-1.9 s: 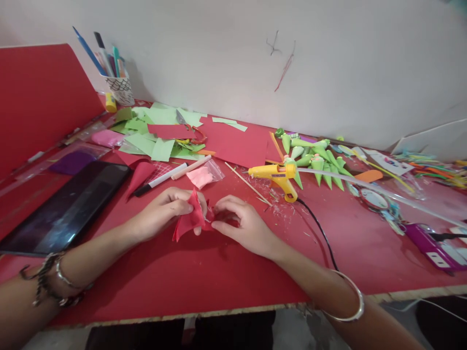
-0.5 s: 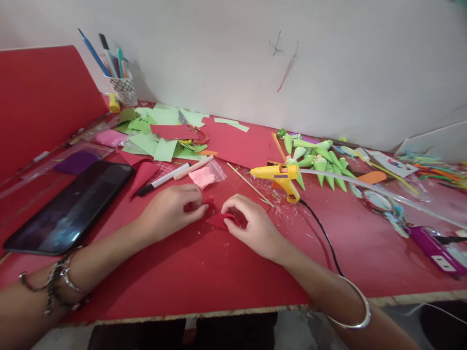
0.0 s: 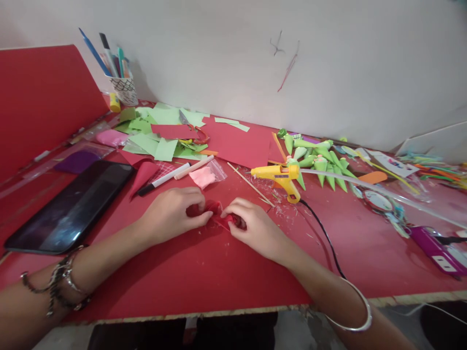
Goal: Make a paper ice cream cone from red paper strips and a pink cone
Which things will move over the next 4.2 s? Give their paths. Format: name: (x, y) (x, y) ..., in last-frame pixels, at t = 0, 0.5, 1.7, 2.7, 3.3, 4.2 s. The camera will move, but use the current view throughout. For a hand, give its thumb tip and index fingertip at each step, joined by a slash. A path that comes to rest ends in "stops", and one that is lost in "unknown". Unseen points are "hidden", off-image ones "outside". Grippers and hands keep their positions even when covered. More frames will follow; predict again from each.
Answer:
red paper piece: (227, 222) (227, 220) (217, 233) (223, 237) (216, 226) (223, 227)
left hand: (209, 213)/(197, 217) (208, 211)/(199, 215) (220, 226)/(212, 234) (210, 222)/(212, 229) (203, 215)/(211, 223) (212, 222)/(213, 229)
right hand: (233, 221)/(221, 219) (236, 217)/(227, 216) (224, 227)/(225, 227) (238, 229)/(234, 236) (228, 234)/(224, 231) (226, 232)/(218, 223)

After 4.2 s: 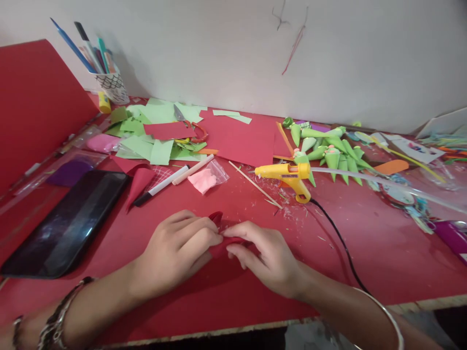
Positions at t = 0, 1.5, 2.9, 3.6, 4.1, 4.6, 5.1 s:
red paper piece: (226, 243) (223, 247) (222, 241) (224, 239) (222, 233) (218, 233) (219, 239)
left hand: (214, 238)/(216, 245) (210, 243)/(219, 242) (232, 247)/(235, 245) (232, 245)/(233, 249) (229, 242)/(234, 246) (225, 237)/(232, 247) (223, 241)/(230, 245)
right hand: (230, 249)/(221, 238) (236, 245)/(225, 236) (243, 242)/(233, 240) (244, 241)/(233, 240) (238, 235)/(233, 223) (234, 238)/(230, 229) (241, 236)/(228, 234)

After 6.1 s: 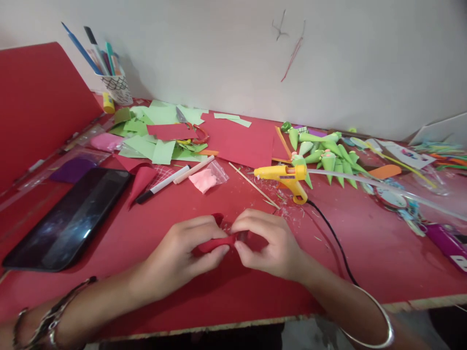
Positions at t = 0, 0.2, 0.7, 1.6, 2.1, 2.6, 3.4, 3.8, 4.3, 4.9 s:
red paper piece: (217, 243) (218, 241) (217, 237) (225, 232) (226, 233) (229, 237) (232, 244) (234, 245) (233, 246) (236, 251)
left hand: (222, 246)/(229, 247) (223, 244)/(230, 247) (223, 238)/(229, 240) (221, 235)/(224, 240) (220, 239)/(227, 245) (223, 242)/(228, 247) (222, 250)/(228, 258) (226, 249)/(228, 256) (226, 253)/(226, 262) (224, 255)/(230, 262)
right hand: (238, 243)/(230, 240) (239, 241)/(234, 246) (246, 234)/(236, 228) (236, 237)/(227, 228) (236, 235)/(231, 238) (239, 237)/(233, 239) (237, 245)/(237, 251) (240, 241)/(247, 258) (238, 249)/(247, 259) (242, 250)/(246, 262)

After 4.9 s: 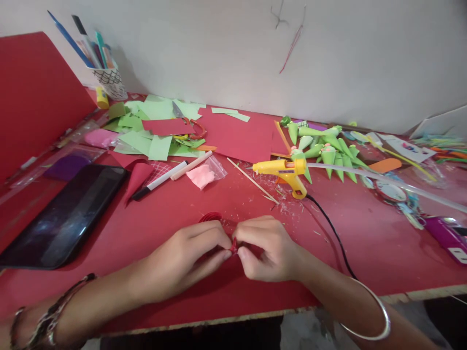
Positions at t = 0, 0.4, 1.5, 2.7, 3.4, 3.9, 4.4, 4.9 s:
red paper piece: (233, 247) (229, 241) (229, 248) (226, 255) (221, 249) (225, 244) (226, 226) (254, 207)
left hand: (222, 251)/(228, 257) (221, 246)/(220, 254) (221, 242)/(222, 249) (221, 247)/(224, 254) (220, 229)/(215, 244) (219, 230)/(214, 245) (218, 227)/(220, 226) (216, 224)/(220, 203)
right hand: (240, 246)/(244, 257) (236, 242)/(239, 251) (242, 241)/(237, 244) (251, 221)/(246, 230) (228, 243)/(227, 231) (242, 222)/(237, 223) (231, 231)/(232, 230) (253, 214)/(258, 214)

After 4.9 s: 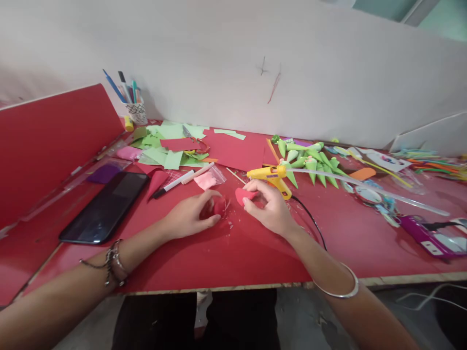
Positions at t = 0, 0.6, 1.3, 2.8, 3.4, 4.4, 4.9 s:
red paper piece: (244, 196) (234, 215) (233, 218) (225, 203) (221, 210) (225, 215) (223, 214)
left hand: (218, 214)/(220, 199) (218, 216)/(222, 208) (208, 200)/(216, 197) (211, 199)/(216, 203) (209, 206)/(210, 204) (209, 214)/(213, 199) (210, 208)/(214, 198)
right hand: (244, 202)/(247, 201) (245, 217)/(237, 208) (241, 219)/(233, 215) (231, 202)/(231, 208) (230, 211)/(228, 213) (234, 216)/(232, 216) (232, 217)/(230, 215)

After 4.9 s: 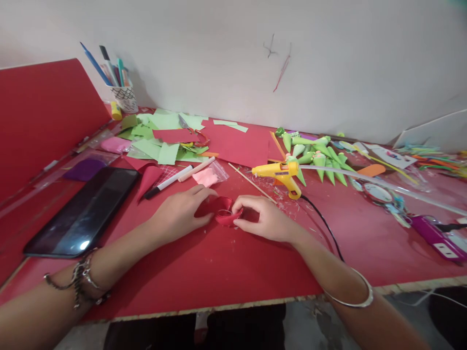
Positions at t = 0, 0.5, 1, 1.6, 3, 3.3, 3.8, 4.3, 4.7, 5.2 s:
red paper piece: (228, 219) (228, 214) (232, 209) (246, 234) (248, 254) (243, 258) (238, 255) (240, 252) (238, 251) (234, 253)
wooden stick: (251, 183) (251, 183) (251, 183) (251, 183) (260, 187) (278, 242) (249, 265) (252, 272) (247, 263) (248, 261)
left hand: (211, 211)/(216, 199) (223, 219)/(223, 220) (216, 204)/(205, 217) (227, 228)/(233, 221) (238, 256)/(244, 250) (239, 266)/(235, 260) (247, 252)/(237, 255) (240, 250)/(229, 251) (231, 244)/(230, 246) (209, 238)/(196, 243)
right hand: (238, 221)/(235, 220) (234, 217)/(236, 224) (247, 203)/(248, 217) (258, 228)/(259, 215) (291, 215)/(286, 215) (305, 228)/(296, 229) (286, 234)/(274, 235) (256, 265)/(248, 265) (254, 258)/(245, 260) (253, 258)/(245, 260)

